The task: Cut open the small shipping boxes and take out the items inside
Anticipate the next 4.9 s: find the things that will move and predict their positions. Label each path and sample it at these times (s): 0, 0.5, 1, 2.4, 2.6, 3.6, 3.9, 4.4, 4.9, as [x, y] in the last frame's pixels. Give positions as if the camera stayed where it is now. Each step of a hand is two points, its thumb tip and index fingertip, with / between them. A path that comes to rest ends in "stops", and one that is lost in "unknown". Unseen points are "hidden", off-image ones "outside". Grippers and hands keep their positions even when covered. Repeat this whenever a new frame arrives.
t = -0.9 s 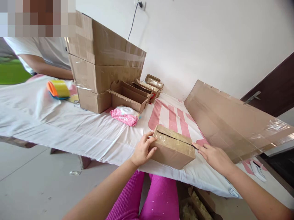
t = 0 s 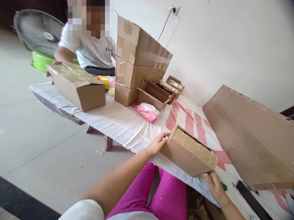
small cardboard shipping box: [189, 153] [189, 155] [190, 154] [188, 156] [187, 155] [185, 156] [184, 151] [182, 149] [180, 146]
white Super Meal pouch: hidden [198, 152] [198, 152] [198, 152] [199, 164] [210, 192] outside [238, 219] [230, 201]
left hand: [168, 137]/[170, 134] [171, 146]/[174, 135] [177, 160]/[183, 156] [172, 165]/[172, 159] [172, 166]/[173, 161] [166, 170]/[168, 167] [165, 165]/[167, 164] [167, 161]/[170, 159] [168, 156]/[171, 154]
right hand: [204, 173]/[202, 165] [216, 178]/[208, 170] [202, 170]/[199, 164] [197, 164]/[202, 148] [199, 165]/[202, 160] [205, 180]/[200, 184] [216, 201]/[209, 205] [210, 205]/[204, 209] [205, 198]/[201, 202]

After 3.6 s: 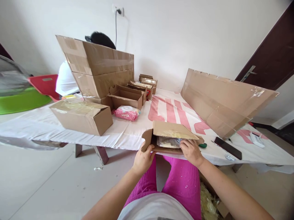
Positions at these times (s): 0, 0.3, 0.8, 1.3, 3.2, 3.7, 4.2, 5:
small cardboard shipping box: [171, 137] [170, 133] [170, 133] [168, 131] [157, 112] [125, 118] stops
white Super Meal pouch: [169, 142] [177, 149] [187, 150] [183, 143] [175, 128] [175, 126] [177, 126] [178, 124]
left hand: [153, 150]/[154, 147] [152, 148]/[153, 146] [153, 144]/[155, 142] [153, 140]/[155, 138] [142, 109]/[139, 110] [156, 120]/[158, 114] [167, 139]/[163, 127] [166, 130]/[163, 125]
right hand: [182, 145]/[180, 149] [189, 152]/[185, 157] [187, 158]/[184, 162] [183, 155]/[181, 159] [180, 135]/[182, 132] [179, 134]/[182, 132] stops

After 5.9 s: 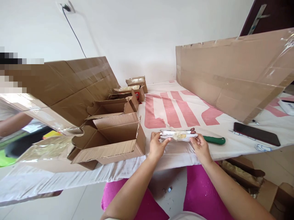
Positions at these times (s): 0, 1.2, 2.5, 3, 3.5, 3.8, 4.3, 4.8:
small cardboard shipping box: [113, 141] [113, 141] [113, 141] [113, 141] [113, 141] [118, 139] [122, 131] [124, 122]
white Super Meal pouch: [178, 135] [175, 138] [174, 138] [174, 115] [172, 135] stops
left hand: [169, 137]/[165, 136] [162, 133]/[163, 134] [160, 133]/[161, 137] [167, 112]/[164, 111] [139, 162]/[133, 159] [126, 149]/[99, 149] [130, 141]/[107, 140] [133, 132]/[111, 130]
right hand: [190, 137]/[190, 135] [189, 137]/[187, 135] [186, 135]/[185, 135] [183, 112]/[182, 114] [177, 129]/[177, 130] [179, 128]/[178, 131] [177, 129]/[176, 129] [177, 129]/[176, 130]

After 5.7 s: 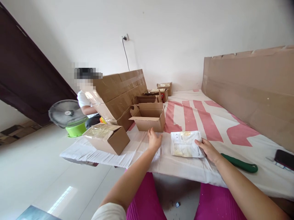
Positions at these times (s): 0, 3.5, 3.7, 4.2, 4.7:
green-handled knife: [238, 163] hidden hidden [180, 133] [173, 135]
white Super Meal pouch: [187, 144] [141, 130] stops
small cardboard shipping box with yellowish tape: [107, 138] [174, 150] [172, 150] [172, 151] [175, 151]
left hand: [160, 135]/[154, 128] [171, 150]/[170, 141] stops
right hand: [194, 140]/[192, 141] [215, 150]/[215, 149] [229, 159]/[228, 156] [183, 134]/[182, 133] [176, 133]/[184, 136]

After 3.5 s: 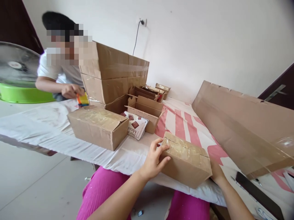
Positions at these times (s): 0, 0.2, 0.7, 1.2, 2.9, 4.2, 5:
green-handled knife: hidden hidden [184, 142] [175, 142] [209, 150] [214, 175] [214, 175]
left hand: [168, 157]/[169, 147] [169, 158]/[169, 148] [169, 159]/[169, 148] [169, 158]/[168, 148] [168, 156]/[170, 147] [162, 150]/[160, 146] [172, 173]/[176, 174]
right hand: [201, 164]/[199, 163] [208, 173]/[207, 171] [187, 144]/[183, 142] [179, 141]/[185, 145] [216, 147]/[218, 153] unknown

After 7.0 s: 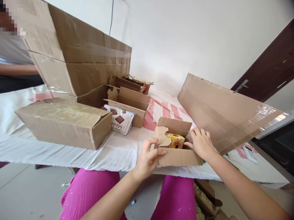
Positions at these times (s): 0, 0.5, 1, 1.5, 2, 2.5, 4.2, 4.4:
small cardboard shipping box with yellowish tape: [177, 144] [178, 146] [176, 158] [177, 157] [152, 135] [132, 133] stops
yellow snack box: [175, 141] [178, 146] [188, 139] [187, 141] [216, 131] [180, 151] [177, 120] [176, 125]
left hand: [157, 152]/[165, 153] [162, 155]/[155, 134] [160, 160]/[157, 132] [160, 156]/[163, 143] [128, 137]/[129, 138] unknown
right hand: [184, 141]/[188, 134] [183, 153]/[184, 147] [196, 152]/[204, 141] [194, 152]/[201, 143] [226, 150]/[230, 143] [185, 158]/[193, 149] [180, 121]/[181, 120] [179, 127]/[180, 125]

